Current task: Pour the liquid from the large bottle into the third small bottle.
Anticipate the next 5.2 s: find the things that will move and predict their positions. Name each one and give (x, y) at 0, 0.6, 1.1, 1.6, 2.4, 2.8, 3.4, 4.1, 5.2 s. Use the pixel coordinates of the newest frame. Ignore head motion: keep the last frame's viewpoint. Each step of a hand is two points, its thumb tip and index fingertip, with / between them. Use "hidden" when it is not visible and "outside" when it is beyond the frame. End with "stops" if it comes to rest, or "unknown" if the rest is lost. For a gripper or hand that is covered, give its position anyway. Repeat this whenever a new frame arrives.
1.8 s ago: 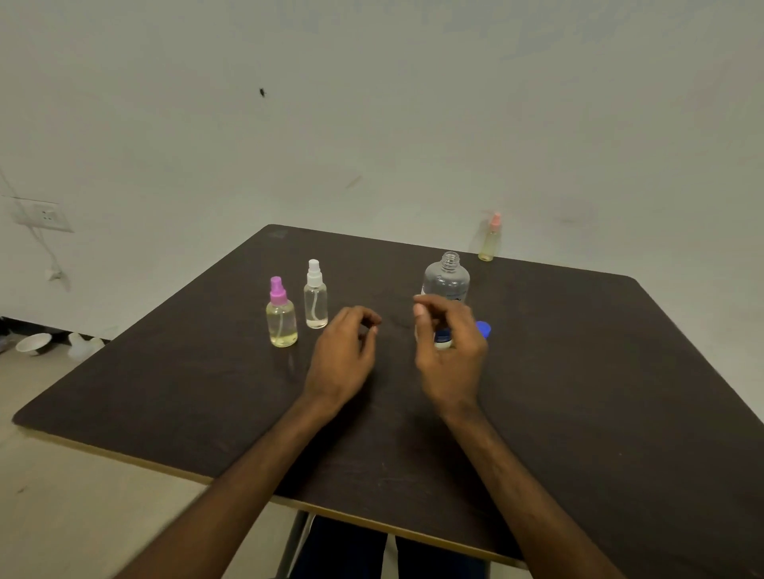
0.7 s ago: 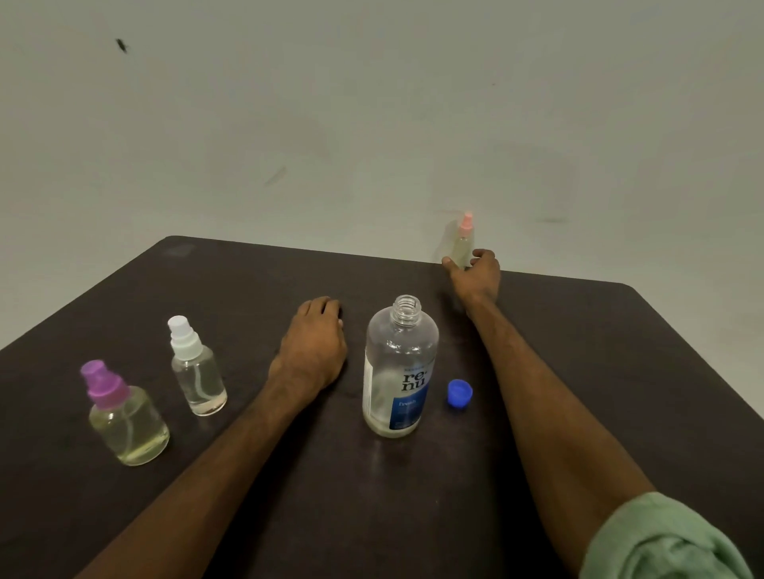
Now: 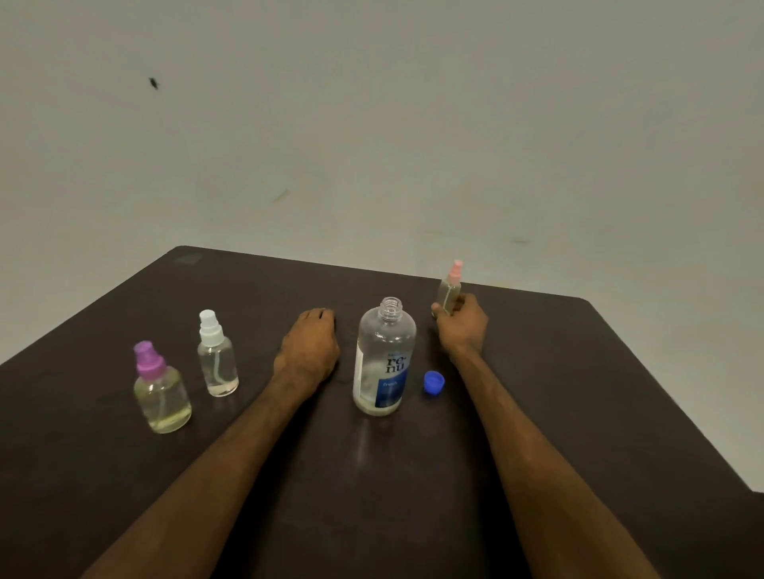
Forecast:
small clear yellowish bottle: (448, 297) (459, 364) (236, 429) (220, 426) (237, 452) (235, 454) (236, 449) (237, 451) (220, 434)
light pink spray cap with tube: (456, 271) (485, 330) (239, 381) (260, 398) (283, 431) (284, 430) (285, 425) (292, 423) (311, 408)
left hand: (327, 328)/(330, 324) (296, 405)/(307, 363) (264, 410)/(279, 387) (255, 425)/(244, 384) (272, 448)/(269, 402) (271, 448)/(269, 407) (268, 438)/(271, 401) (267, 440)/(273, 403) (253, 428)/(251, 390)
right hand: (437, 304)/(452, 299) (436, 364)/(462, 346) (249, 449)/(253, 404) (275, 404)/(293, 366) (287, 425)/(280, 405) (281, 419)/(284, 406) (287, 431)/(278, 401) (291, 422)/(288, 404) (318, 403)/(319, 388)

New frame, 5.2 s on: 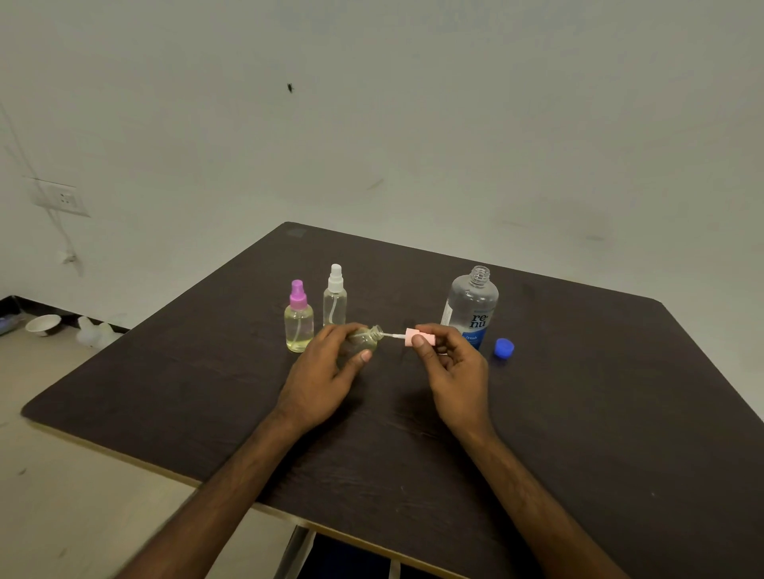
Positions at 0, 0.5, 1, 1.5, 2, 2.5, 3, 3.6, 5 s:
light pink spray cap with tube: (418, 338) (433, 343) (412, 356) (409, 353) (416, 358) stops
large clear bottle with blue label: (470, 312) (470, 312) (470, 312) (470, 312) (469, 315) (460, 320) (436, 332) (442, 328) (450, 321)
left hand: (367, 352)/(364, 326) (359, 343)/(346, 319) (365, 345)/(345, 317) (369, 350)/(353, 321) (376, 358)/(361, 322) stops
right hand: (418, 339)/(419, 329) (431, 345)/(436, 342) (407, 354)/(418, 354) (410, 351)/(426, 342) (444, 323)/(489, 291) (435, 338)/(476, 287) (426, 355)/(441, 297) (435, 350)/(438, 296) (446, 341)/(433, 292)

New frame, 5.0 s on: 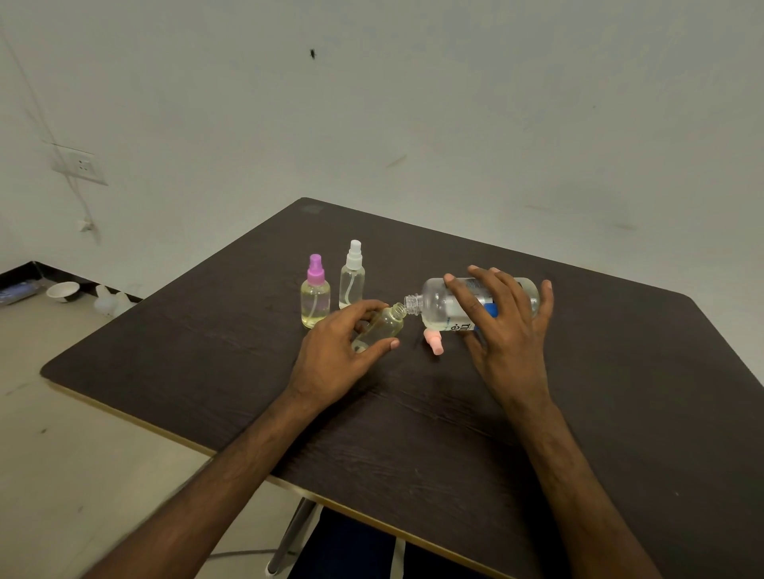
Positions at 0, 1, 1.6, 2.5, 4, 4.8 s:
right hand: (466, 325)/(457, 273) (472, 321)/(455, 271) (473, 318)/(456, 269) (475, 315)/(456, 268) stops

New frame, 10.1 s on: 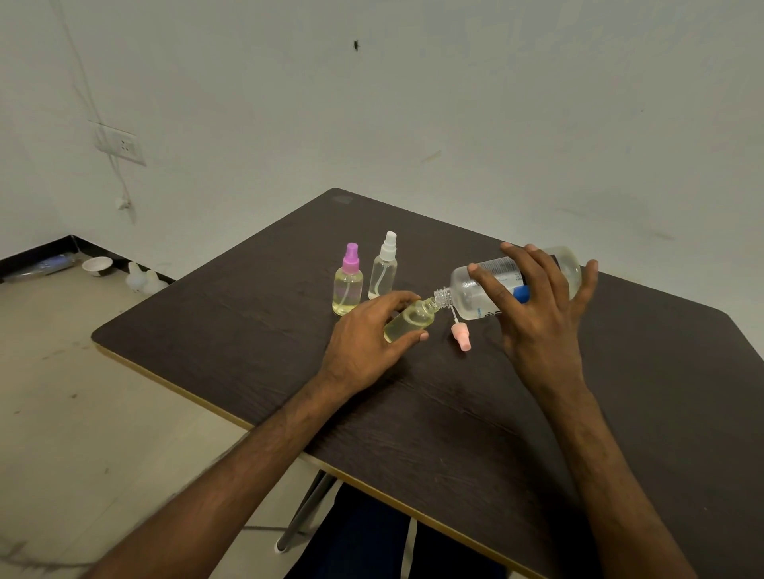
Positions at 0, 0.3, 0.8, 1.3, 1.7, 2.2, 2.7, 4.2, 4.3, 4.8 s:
large clear bottle with blue label: (509, 284) (507, 283) (508, 279) (500, 271) (495, 267) (493, 267) (489, 263) (517, 281) (518, 282) (521, 291)
left hand: (428, 333)/(416, 297) (426, 334)/(415, 298) (427, 334)/(416, 297) (426, 333)/(415, 297) (425, 331)/(414, 296) (426, 330)/(413, 295) (426, 331)/(413, 295) (421, 325)/(404, 289) stops
right hand: (512, 302)/(485, 257) (513, 300)/(483, 256) (519, 296)/(480, 255) (517, 291)/(473, 252) (521, 283)/(472, 248) (514, 287)/(470, 248) (515, 278)/(465, 246) (484, 286)/(526, 262) (482, 290)/(526, 264) (494, 313)/(518, 313)

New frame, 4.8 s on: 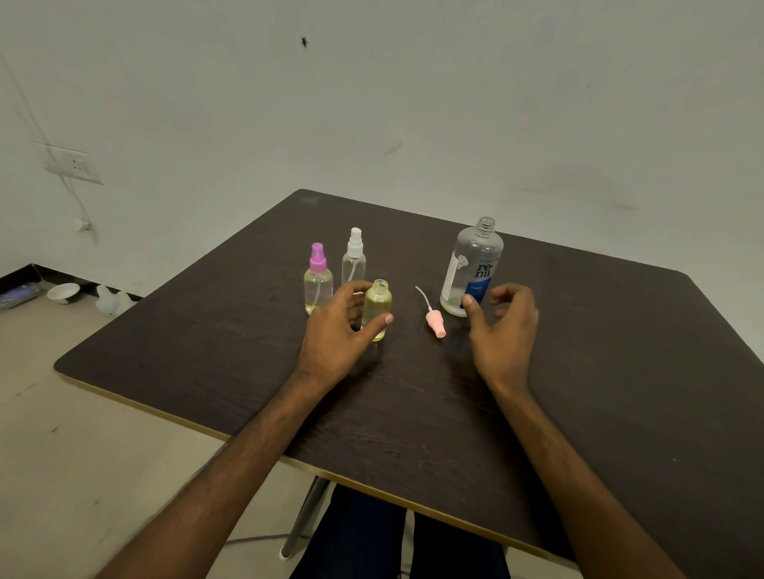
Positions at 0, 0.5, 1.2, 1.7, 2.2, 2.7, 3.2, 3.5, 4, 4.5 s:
light pink spray cap with tube: (436, 322) (435, 321) (443, 262) (429, 248) (385, 277) stops
right hand: (464, 297)/(488, 295) (426, 323)/(442, 314) (445, 267)/(445, 248) (430, 250)/(427, 232) (380, 281)/(372, 267) (368, 278)/(387, 272) (375, 293)/(382, 283) (369, 291)/(386, 278) (370, 288)/(384, 283) (377, 285)/(381, 273)

